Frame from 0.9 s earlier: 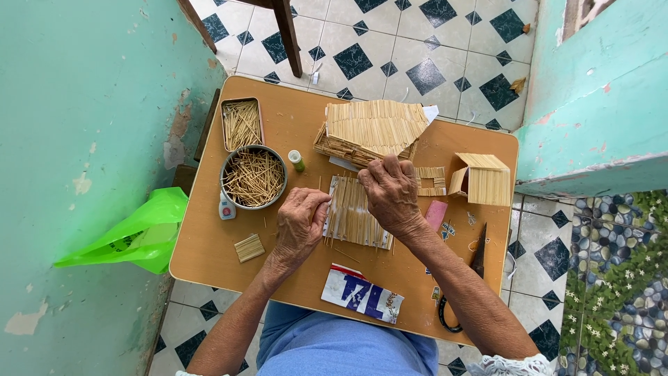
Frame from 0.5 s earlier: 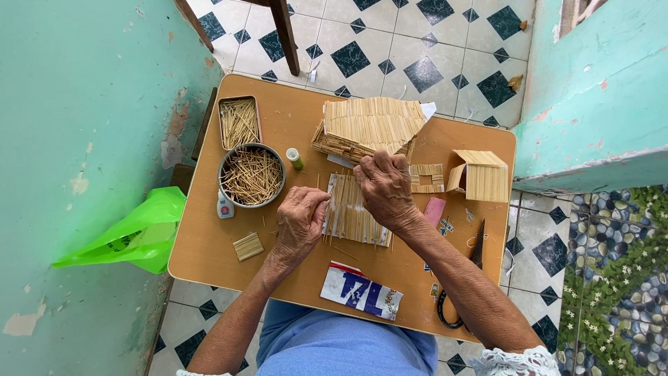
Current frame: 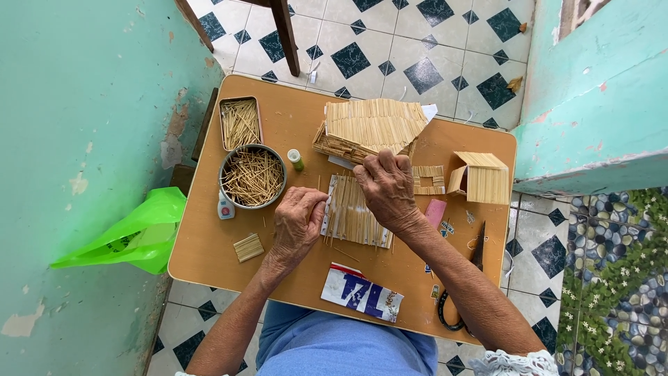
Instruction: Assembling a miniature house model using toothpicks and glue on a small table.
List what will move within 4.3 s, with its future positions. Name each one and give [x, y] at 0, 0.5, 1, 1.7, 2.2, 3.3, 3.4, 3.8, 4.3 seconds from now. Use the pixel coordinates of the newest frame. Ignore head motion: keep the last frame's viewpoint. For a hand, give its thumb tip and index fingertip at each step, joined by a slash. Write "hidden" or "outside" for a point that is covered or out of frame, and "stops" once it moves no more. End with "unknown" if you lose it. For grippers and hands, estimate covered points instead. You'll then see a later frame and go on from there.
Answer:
thin wooden toothpick: hidden hidden [349, 182] [355, 209] [379, 230] [360, 185] [350, 178] [344, 175] [342, 176]
left hand: [323, 199]/[327, 198] [325, 199]/[329, 197] [325, 197]/[330, 186] [343, 210]/[345, 212] [374, 235]/[374, 237] [362, 186]/[365, 180] [354, 181]/[358, 171] [331, 184]/[335, 178] [329, 183]/[335, 176]
right hand: [359, 169]/[364, 178] [366, 167]/[366, 177] [371, 173]/[374, 178] [373, 201]/[372, 207] [403, 225]/[398, 231] [373, 182]/[369, 190] [373, 175]/[371, 183] [361, 172]/[362, 183] [359, 174]/[359, 183]

